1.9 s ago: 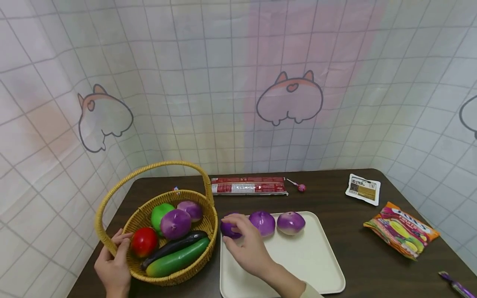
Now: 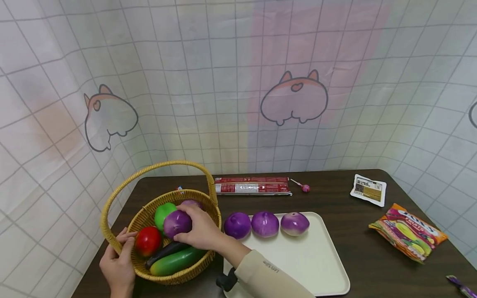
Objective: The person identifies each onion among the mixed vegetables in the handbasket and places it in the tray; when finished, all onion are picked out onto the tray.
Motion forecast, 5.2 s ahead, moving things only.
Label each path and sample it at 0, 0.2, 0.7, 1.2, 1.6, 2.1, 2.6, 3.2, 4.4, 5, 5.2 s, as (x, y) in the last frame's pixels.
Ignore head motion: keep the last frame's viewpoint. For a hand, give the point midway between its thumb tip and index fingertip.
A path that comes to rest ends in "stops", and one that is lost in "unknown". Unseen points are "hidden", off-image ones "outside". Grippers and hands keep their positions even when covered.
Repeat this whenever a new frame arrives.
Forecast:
purple onion: (177, 225) (177, 226) (175, 227) (178, 226) (188, 232) (213, 235) (232, 248) (238, 260) (241, 259) (238, 256) (238, 256)
right hand: (177, 219) (178, 220) (175, 220) (177, 220) (186, 227) (208, 229) (227, 241) (234, 254) (237, 250) (240, 246) (241, 242)

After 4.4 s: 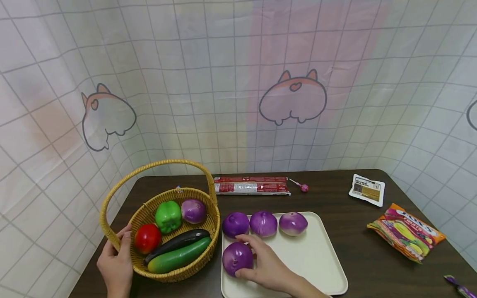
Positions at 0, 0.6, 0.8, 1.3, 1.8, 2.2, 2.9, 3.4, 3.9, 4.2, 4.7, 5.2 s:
purple and white onion: (194, 210) (194, 210) (194, 210) (194, 210) (194, 210) (194, 210) (188, 210) (185, 210) (183, 216) (183, 216) (183, 214) (182, 212)
right hand: (235, 250) (238, 245) (240, 242) (229, 226) (195, 222) (185, 216) (185, 204) (184, 204) (182, 212) (182, 214) (181, 210) (182, 206)

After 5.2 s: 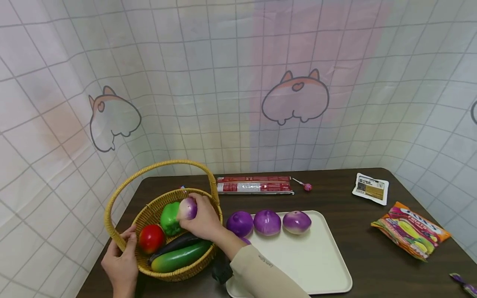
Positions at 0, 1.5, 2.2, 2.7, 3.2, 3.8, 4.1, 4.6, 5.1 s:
purple and white onion: (188, 210) (219, 237) (246, 239) (263, 243) (274, 248) (277, 254) (274, 255) (272, 255) (270, 256)
right hand: (186, 205) (213, 229) (244, 230) (261, 235) (271, 238) (273, 245) stops

